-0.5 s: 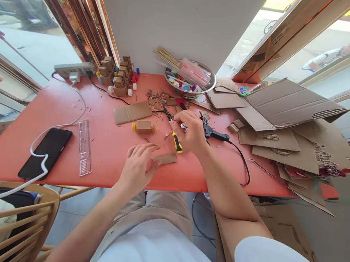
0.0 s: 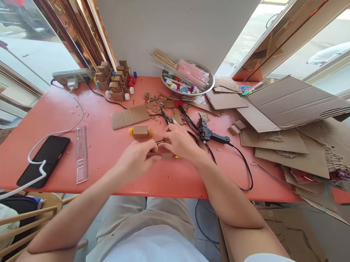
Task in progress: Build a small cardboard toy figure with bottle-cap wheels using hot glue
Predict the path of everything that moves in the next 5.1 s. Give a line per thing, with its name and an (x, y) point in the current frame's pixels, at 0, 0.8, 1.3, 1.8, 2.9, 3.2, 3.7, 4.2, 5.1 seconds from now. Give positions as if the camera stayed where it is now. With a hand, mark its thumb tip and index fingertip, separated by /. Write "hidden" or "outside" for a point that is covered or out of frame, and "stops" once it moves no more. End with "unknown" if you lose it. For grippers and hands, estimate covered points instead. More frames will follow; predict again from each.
small folded cardboard piece: (161, 142) (168, 124) (164, 125) (163, 127) (163, 127) (167, 127) (166, 129) (162, 126) (164, 129)
short cardboard strip: (165, 154) (164, 131) (162, 136) (162, 138) (162, 139) (166, 136) (164, 135) (161, 132) (163, 135)
left hand: (155, 156)/(151, 157) (172, 133)/(160, 133) (165, 130)/(158, 130) (163, 132)/(158, 131) (164, 132)/(156, 130) (167, 125)/(165, 135) (168, 123)/(171, 141) (171, 123)/(165, 136) (172, 132)/(167, 138)
right hand: (155, 143)/(160, 146) (161, 122)/(166, 129) (162, 131)/(161, 130) (163, 132)/(161, 131) (161, 131)/(162, 132) (164, 128)/(165, 131) (163, 130)/(162, 133) (157, 127)/(159, 128) (164, 130)/(157, 132)

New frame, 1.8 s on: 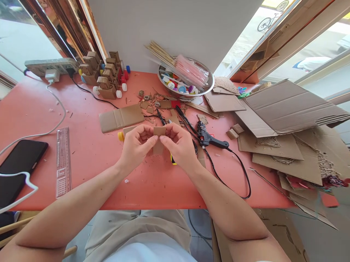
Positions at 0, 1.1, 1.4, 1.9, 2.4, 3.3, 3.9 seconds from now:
left hand: (159, 138)/(154, 136) (160, 137)/(151, 134) (164, 131)/(162, 139) (166, 131)/(168, 148) (170, 131)/(161, 142) (170, 138)/(163, 143) (165, 134)/(161, 131)
right hand: (159, 136)/(156, 135) (157, 136)/(158, 136) (161, 133)/(162, 136) (159, 135)/(158, 139) (152, 133)/(155, 132) (160, 135)/(153, 137) (164, 133)/(154, 138)

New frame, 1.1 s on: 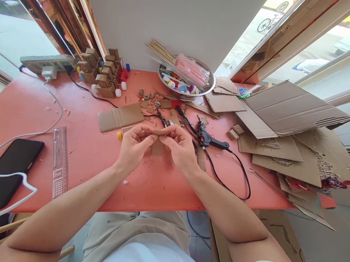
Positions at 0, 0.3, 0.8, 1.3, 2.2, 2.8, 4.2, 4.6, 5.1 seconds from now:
small folded cardboard piece: (159, 132) (163, 132) (163, 135) (158, 131) (161, 134) hidden hidden (166, 135) (164, 135)
short cardboard strip: (158, 147) (163, 144) (161, 143) (158, 141) (159, 142) (158, 141) (157, 139) (164, 138) (162, 138)
left hand: (160, 137)/(151, 134) (164, 131)/(162, 140) (167, 131)/(168, 148) (171, 131)/(161, 142) (170, 138)/(163, 144) (166, 134)/(161, 131) (161, 132)/(158, 122) (166, 134)/(167, 128) (165, 137)/(160, 135)
right hand: (157, 136)/(158, 137) (161, 133)/(162, 136) (159, 135)/(158, 139) (153, 133)/(155, 132) (160, 135)/(153, 137) (164, 133)/(154, 138) (160, 140)/(147, 131) (157, 138)/(151, 133) (152, 140)/(152, 137)

